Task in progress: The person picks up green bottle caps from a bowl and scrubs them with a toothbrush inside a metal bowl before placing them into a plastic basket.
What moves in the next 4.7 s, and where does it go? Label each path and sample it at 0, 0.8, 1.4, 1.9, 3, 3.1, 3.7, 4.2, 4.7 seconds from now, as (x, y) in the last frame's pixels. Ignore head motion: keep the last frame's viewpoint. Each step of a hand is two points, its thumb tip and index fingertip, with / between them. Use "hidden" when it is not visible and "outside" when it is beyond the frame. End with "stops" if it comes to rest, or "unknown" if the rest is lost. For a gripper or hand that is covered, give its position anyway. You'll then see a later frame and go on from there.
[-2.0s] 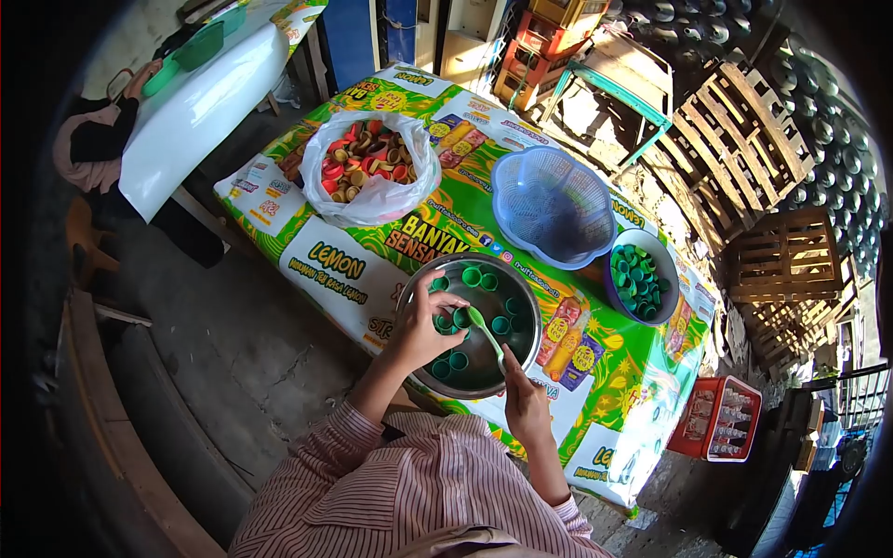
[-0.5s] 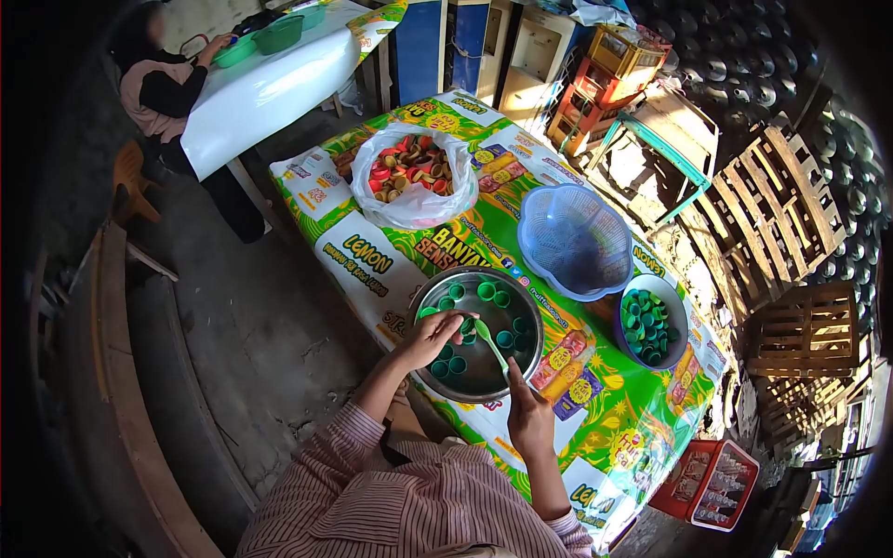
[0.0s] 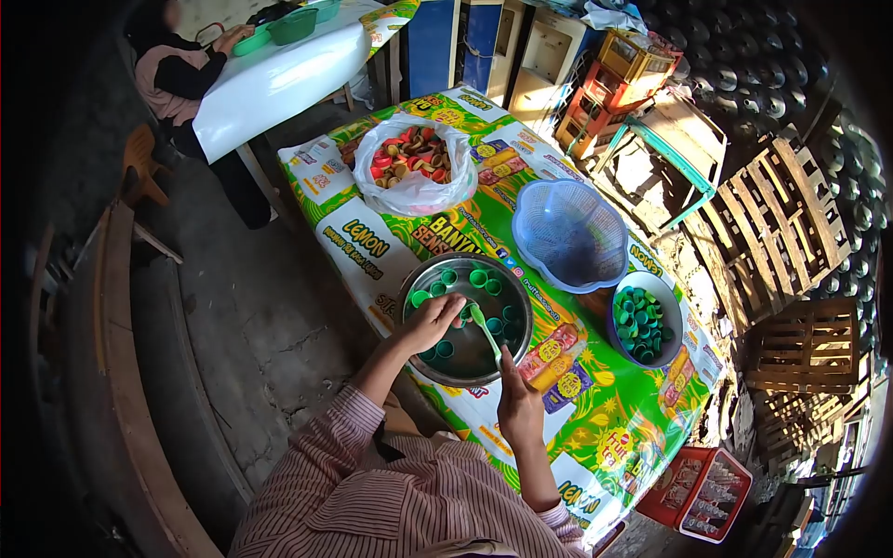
green and white toothbrush: (490, 336) (473, 337) (494, 324) (475, 334) (527, 341) (524, 347) (500, 322) (534, 332) (696, 313)
green bottle cap: (466, 311) (463, 302) (464, 297) (455, 298) (445, 284) (452, 296) (454, 348) hidden hidden
left hand: (463, 302)/(467, 306) (459, 293)/(461, 300) (456, 281)/(468, 293) (454, 313)/(457, 239) (447, 297)/(452, 272) (455, 310)/(460, 289) (459, 363)/(462, 340) (458, 368)/(467, 346) (445, 319)/(450, 293)
right hand: (505, 380)/(508, 347) (491, 384)/(490, 347) (503, 369)/(509, 334) (488, 376)/(488, 349) (527, 388)/(537, 354) (519, 386)/(529, 359) (466, 349)/(471, 347) (516, 364)/(521, 366) (677, 321)/(674, 328)

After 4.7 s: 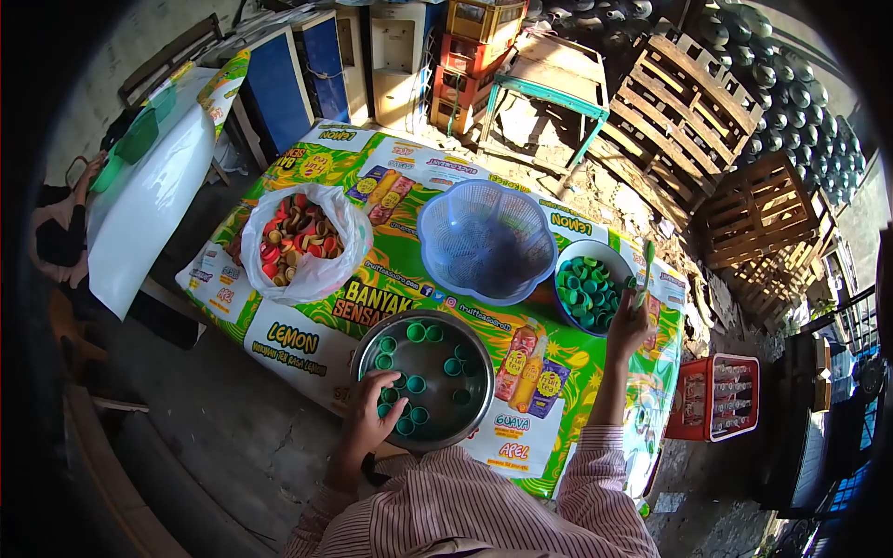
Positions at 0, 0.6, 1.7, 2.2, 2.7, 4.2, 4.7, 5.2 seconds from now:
green and white toothbrush: (646, 273) (580, 379) (502, 384) (438, 385) (443, 390) (434, 398) (428, 401) (429, 406)
green bottle cap: (414, 384) hidden (432, 376) (413, 363) (414, 374) (406, 385) stops
left hand: (405, 401)/(397, 377) (443, 408)/(445, 387) (430, 374)/(433, 363) (418, 379)/(420, 356) (415, 385)/(418, 370) (413, 397)/(402, 378) stops
right hand: (629, 290)/(629, 296) (561, 402)/(567, 392) (485, 426)/(501, 402) (455, 424)/(453, 392) (462, 426)/(460, 396) (459, 432)/(453, 403) stops

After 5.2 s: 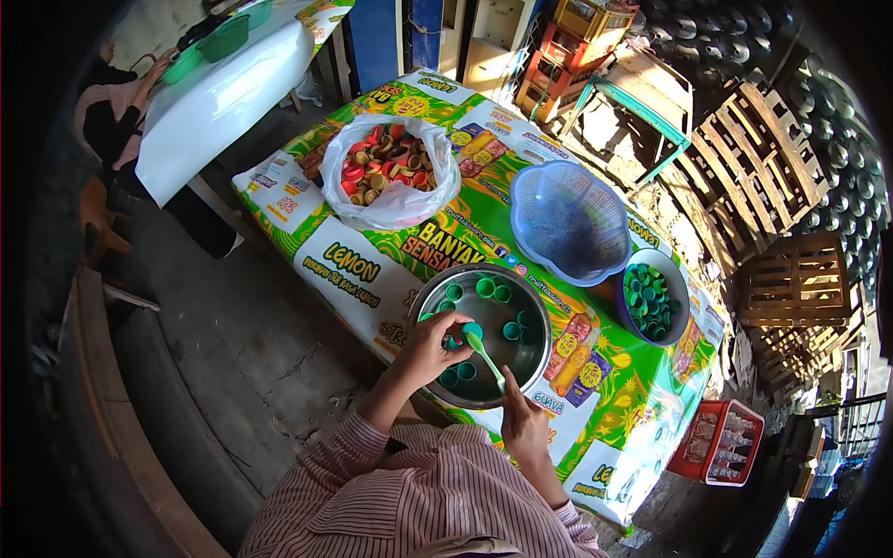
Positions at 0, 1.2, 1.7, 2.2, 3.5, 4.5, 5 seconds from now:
green and white toothbrush: (488, 361) (503, 357) (515, 346) (499, 351) (499, 353) (487, 347) (476, 355)
green bottle cap: (472, 333) (479, 343) (477, 338) (466, 334) (466, 333) (451, 325) (443, 323)
left hand: (475, 347)/(469, 323) (468, 341)/(479, 335) (466, 344)/(480, 330) (453, 336)/(469, 321) (459, 331)/(461, 316) (449, 326)/(454, 314) (436, 324)/(445, 315)
right hand: (509, 397)/(514, 366) (508, 399)/(514, 369) (520, 390)/(526, 360) (507, 390)/(512, 361) (501, 398)/(508, 367) (493, 389)/(502, 355) (485, 395)/(493, 362)

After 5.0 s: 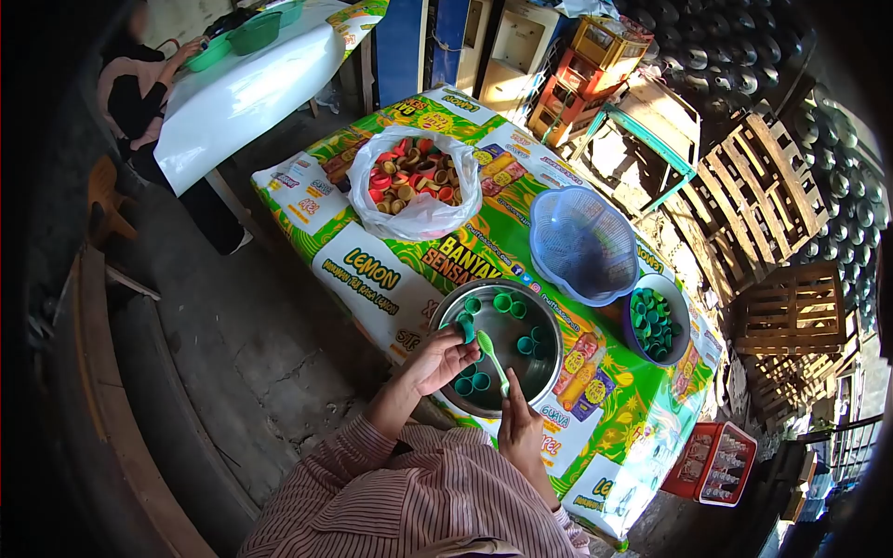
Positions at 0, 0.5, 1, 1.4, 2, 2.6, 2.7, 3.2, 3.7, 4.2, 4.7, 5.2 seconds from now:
green and white toothbrush: (497, 364) (555, 354) (557, 357) (566, 335) (648, 347) (609, 411) (610, 414) (604, 404) (583, 389) (516, 347) (498, 353) (512, 352)
green bottle cap: (467, 332) (510, 376) (532, 388) hidden hidden hidden hidden hidden hidden hidden hidden hidden
green bottle cap: hidden hidden hidden hidden hidden hidden hidden hidden (502, 336) (488, 335) stops
left hand: (461, 332)/(470, 324) (512, 374)/(517, 357) (525, 391)/(533, 367) (515, 384)/(515, 350) (478, 352)/(482, 338) (530, 361)/(541, 348) (528, 358)/(536, 349) (510, 350)/(520, 332) (501, 332)/(502, 324) (480, 330)/(485, 327) (469, 328)/(474, 322) (472, 339)/(475, 327)
right hand: (503, 402)/(514, 370) (526, 388)/(530, 384) (535, 399)/(539, 399) (558, 376)/(568, 379) (613, 371)/(624, 362) (580, 423)/(589, 414) (580, 426)/(588, 417) (578, 419)/(585, 413) (561, 408)/(570, 396) (520, 394)/(531, 362) (506, 399)/(515, 368) (516, 395)/(528, 364)

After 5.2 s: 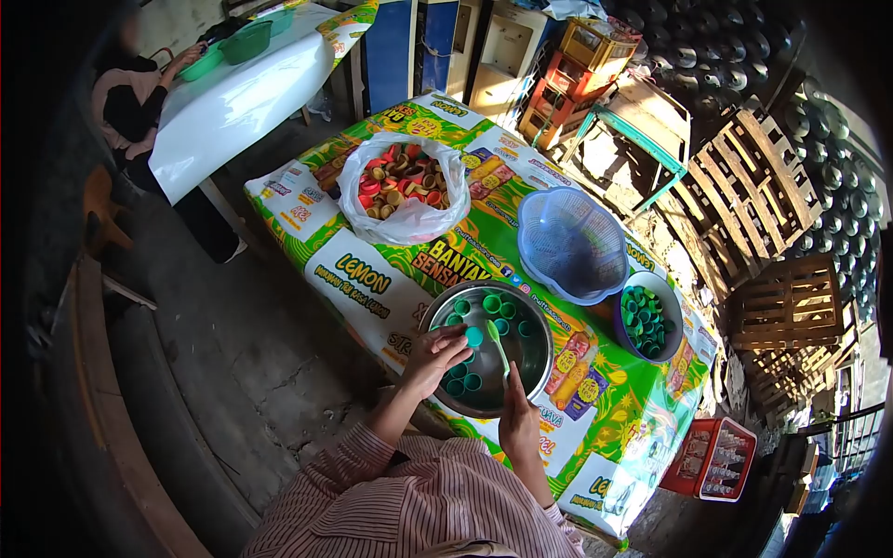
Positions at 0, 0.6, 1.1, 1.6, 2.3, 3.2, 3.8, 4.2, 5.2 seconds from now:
green and white toothbrush: (501, 352) (497, 360) (501, 343) (510, 363) (523, 361) (516, 360) (514, 360) (517, 361) (504, 364)
green bottle cap: (472, 336) (472, 334) (479, 336) (477, 338) (489, 343) (493, 353) (485, 347) (487, 350) (486, 339)
left hand: (461, 340)/(464, 328) (460, 338)/(464, 327) (467, 332)/(479, 326) (465, 329)/(483, 328) (486, 346)/(490, 333) (493, 358)/(496, 321) (483, 357)/(479, 297) (484, 357)/(488, 326) (480, 345)/(490, 325)
right hand: (506, 394)/(517, 363) (508, 400)/(518, 369) (506, 392)/(515, 359) (515, 399)/(522, 368) (529, 400)/(533, 371) (525, 399)/(526, 372) (520, 403)/(526, 371) (518, 406)/(523, 374) (506, 405)/(512, 378)

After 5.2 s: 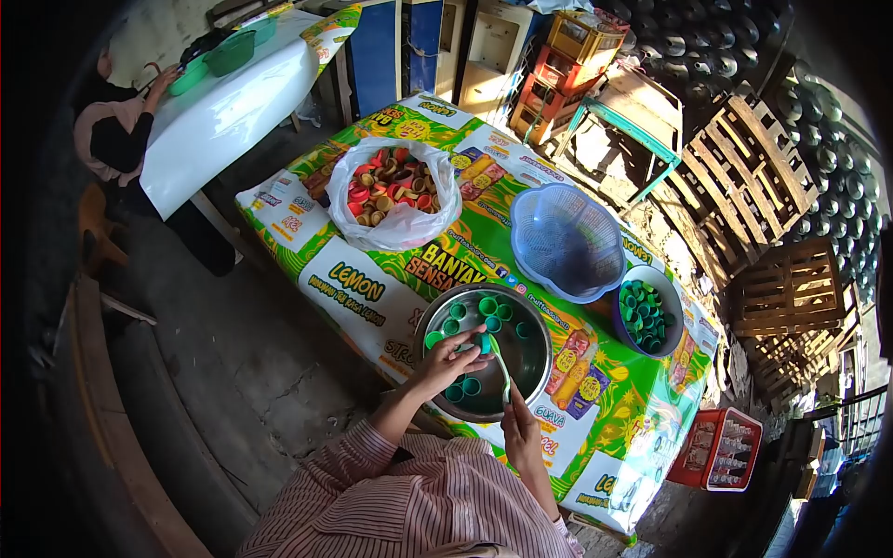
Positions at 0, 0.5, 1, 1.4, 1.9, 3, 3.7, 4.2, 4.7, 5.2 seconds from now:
green and white toothbrush: (502, 368) (499, 364) (497, 375) (514, 373) (517, 371) (667, 297) (610, 396) (520, 361) (512, 353) (515, 363)
green bottle cap: (523, 331) (523, 331) (523, 331) (523, 331) (523, 331) (523, 331) (515, 353) (495, 340) (484, 345) (483, 346)
left hand: (477, 350)/(485, 329) (468, 345)/(481, 329) (477, 352)/(486, 337) (475, 352)/(485, 347) (472, 354)/(479, 352) (483, 367)/(487, 345) (513, 353)/(512, 350) (480, 336)/(493, 340) (471, 345)/(476, 352) (467, 342)/(485, 346)
right hand: (506, 409)/(510, 381) (510, 408)/(517, 376) (510, 419)/(515, 388) (519, 416)/(526, 384) (526, 413)/(525, 386) (661, 324)/(670, 317) (585, 419)/(597, 404) (530, 401)/(543, 372) (518, 395)/(524, 365) (519, 407)/(530, 376)

